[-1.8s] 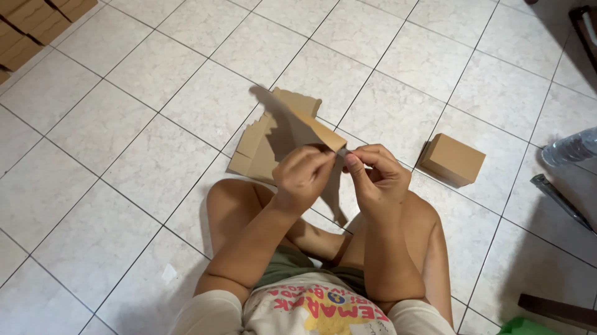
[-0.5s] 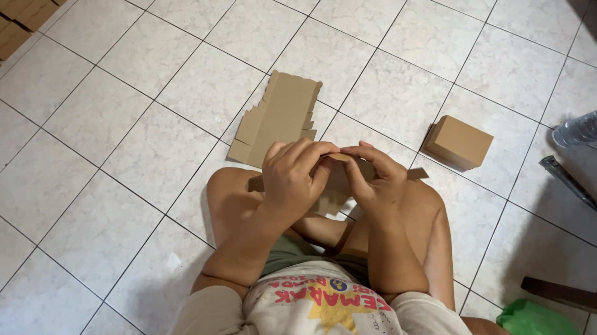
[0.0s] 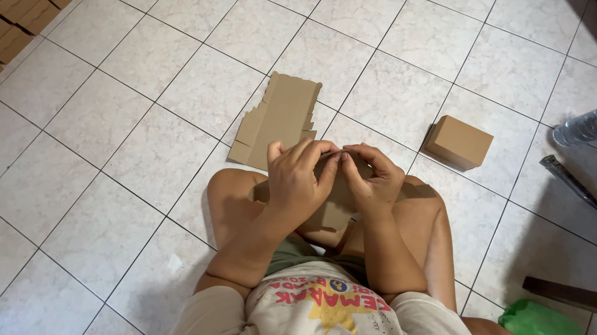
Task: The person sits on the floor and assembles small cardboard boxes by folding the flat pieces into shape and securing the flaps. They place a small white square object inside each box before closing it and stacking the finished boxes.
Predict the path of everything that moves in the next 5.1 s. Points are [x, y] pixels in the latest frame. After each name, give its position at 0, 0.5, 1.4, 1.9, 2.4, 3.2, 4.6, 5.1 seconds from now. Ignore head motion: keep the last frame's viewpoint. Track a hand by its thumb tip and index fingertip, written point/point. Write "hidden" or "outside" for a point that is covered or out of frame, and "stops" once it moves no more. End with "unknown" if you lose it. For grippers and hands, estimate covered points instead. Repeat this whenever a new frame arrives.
brown cardboard box with scalloped lid: [338, 194] [333, 161] [311, 134] [308, 140] [307, 143] [313, 143] [279, 121] [273, 135]
left hand: [337, 155]/[336, 152] [343, 158]/[314, 159] [322, 146]/[324, 142] [332, 156]/[325, 151] [333, 161]/[325, 157] [320, 171]/[326, 161] [315, 128]/[298, 124] [313, 145]/[300, 137]
right hand: [344, 155]/[345, 151] [358, 148]/[357, 145] [338, 147]/[336, 151] [334, 155]/[335, 152] [339, 156]/[337, 158] [324, 170]/[332, 165] [362, 136]/[355, 130] [335, 144]/[333, 138]

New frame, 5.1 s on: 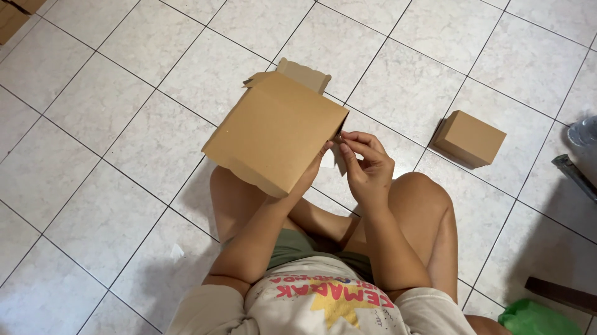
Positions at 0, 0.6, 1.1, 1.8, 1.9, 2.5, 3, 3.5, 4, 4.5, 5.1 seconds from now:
brown cardboard box with scalloped lid: [278, 132] [275, 142] [270, 147] [280, 152] [275, 160] [267, 170] [334, 103] [432, 117] [406, 171] [418, 163] [411, 158]
left hand: [320, 144]/[306, 135] [318, 145]/[304, 138] [318, 139]/[308, 143] [281, 154]/[275, 153] [277, 155]/[271, 155] [316, 138]/[311, 137] [337, 163]/[340, 148] [392, 185]/[398, 182] [437, 209]/[429, 208] [421, 195]/[414, 190] [435, 196]/[417, 179]
right hand: [343, 144]/[342, 138] [341, 148]/[340, 142] [340, 148]/[338, 142] [332, 156]/[334, 151] [329, 157]/[330, 153] [317, 172]/[327, 154] [355, 132]/[377, 118] [457, 155]/[463, 135] [441, 214]/[464, 191] [437, 206]/[434, 204] [429, 201]/[431, 201]

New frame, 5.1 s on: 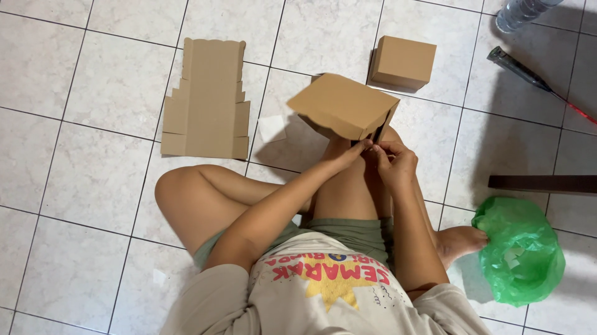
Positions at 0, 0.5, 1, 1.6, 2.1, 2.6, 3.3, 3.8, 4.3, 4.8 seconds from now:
brown cardboard box with scalloped lid: [345, 108] [332, 118] [324, 133] [283, 135] [274, 138] [298, 152] [323, 148] [333, 140] [298, 137] [294, 128]
left hand: [377, 140]/[359, 127] [375, 146]/[368, 143] [341, 213]/[339, 184] [285, 125]/[290, 116] [304, 145]/[285, 122] [282, 138]/[279, 144] [348, 146]/[352, 140] [321, 138]/[320, 133] [331, 147]/[329, 146] [321, 143]/[319, 147]
right hand: [376, 145]/[378, 145] [356, 154]/[366, 148] [356, 139]/[373, 123] [306, 188]/[312, 130] [309, 164]/[307, 131] [344, 142]/[332, 136] [347, 148]/[324, 129] [371, 151]/[357, 138] [344, 147]/[346, 143] [333, 146]/[332, 144]

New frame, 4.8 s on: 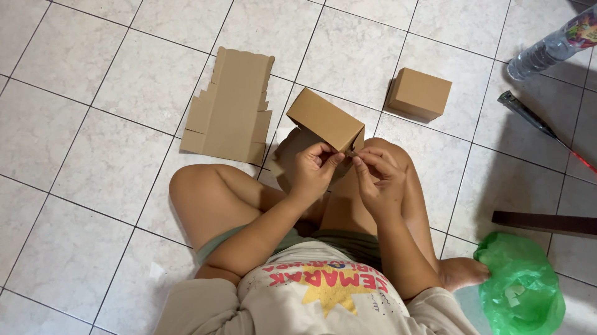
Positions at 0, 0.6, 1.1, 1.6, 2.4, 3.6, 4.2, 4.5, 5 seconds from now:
brown cardboard box with scalloped lid: [322, 135] [317, 157] [336, 156] [352, 160] [358, 150] [354, 151] [366, 143] [390, 140] [384, 140]
left hand: [345, 152]/[342, 156] [338, 167]/[338, 157] [369, 181]/[363, 177] [367, 176]/[359, 172] [379, 171]/[370, 166] [374, 169]/[367, 173] [377, 197]/[383, 181] [380, 206]/[381, 204] [378, 191]/[375, 191]
right hand: [357, 156]/[356, 154] [348, 170]/[351, 167] [363, 166]/[390, 149] [376, 176]/[392, 144] [389, 172]/[390, 169] [388, 180]/[390, 179] [376, 187]/[369, 199] [388, 188]/[385, 201] [381, 196]/[387, 202]

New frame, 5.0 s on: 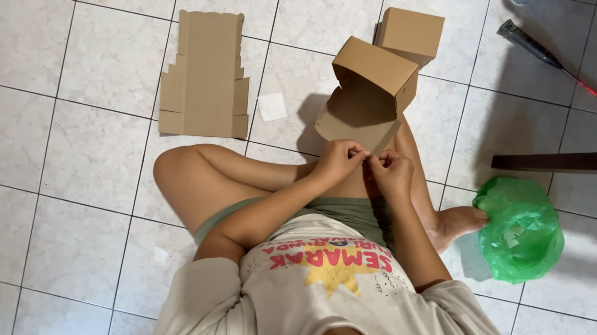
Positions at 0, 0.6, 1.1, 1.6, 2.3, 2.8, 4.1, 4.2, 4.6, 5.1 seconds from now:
brown cardboard box with scalloped lid: [369, 95] [351, 96] [346, 97] [349, 96] [338, 100] [296, 107] [283, 54] [281, 54] stops
small white square paper: [271, 106] [271, 106] [271, 106] [271, 106] [271, 106] hidden hidden hidden hidden [259, 100]
left hand: [367, 152]/[365, 152] [368, 147]/[365, 150] [368, 149]/[365, 149] [365, 151]/[363, 151] [367, 155]/[363, 152] [365, 137]/[357, 137] [277, 115]/[261, 100] [274, 119]/[260, 100] [274, 123]/[258, 104] [276, 101]/[266, 99]
right hand: [372, 156]/[378, 162] [373, 152]/[371, 154] [370, 152]/[370, 154] [371, 149]/[372, 151] [363, 156]/[367, 154] [356, 142]/[373, 135] [313, 45]/[311, 38] [311, 44]/[311, 34] [314, 57]/[330, 38] [271, 100]/[273, 97]

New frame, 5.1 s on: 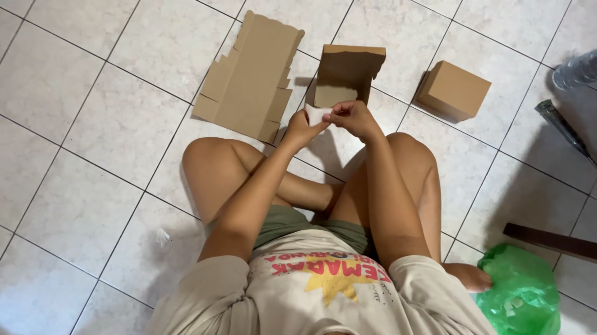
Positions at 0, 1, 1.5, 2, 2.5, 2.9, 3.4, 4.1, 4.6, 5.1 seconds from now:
brown cardboard box with scalloped lid: [345, 79] [346, 81] [346, 81] [352, 111] [372, 137] [367, 153] [369, 139] [440, 91] [479, 82] [478, 84]
small white square paper: [317, 115] [329, 94] [332, 100] [332, 100] hidden hidden hidden hidden hidden hidden
left hand: [331, 120]/[319, 115] [313, 96]/[305, 88] [316, 65]/[314, 79] [301, 96]/[306, 91] [304, 132]/[331, 108] [350, 196]/[339, 137] [338, 205]/[341, 123] [371, 142]/[356, 91] [371, 148]/[370, 118] [366, 151]/[368, 127]
right hand: [326, 118]/[328, 116] [338, 95]/[344, 89] [396, 118]/[386, 88] [380, 167]/[382, 123] [391, 171]/[422, 132] [383, 178]/[387, 145] [396, 166]/[418, 142] [466, 116]/[476, 111] [504, 93]/[506, 90] [503, 95]/[502, 93]

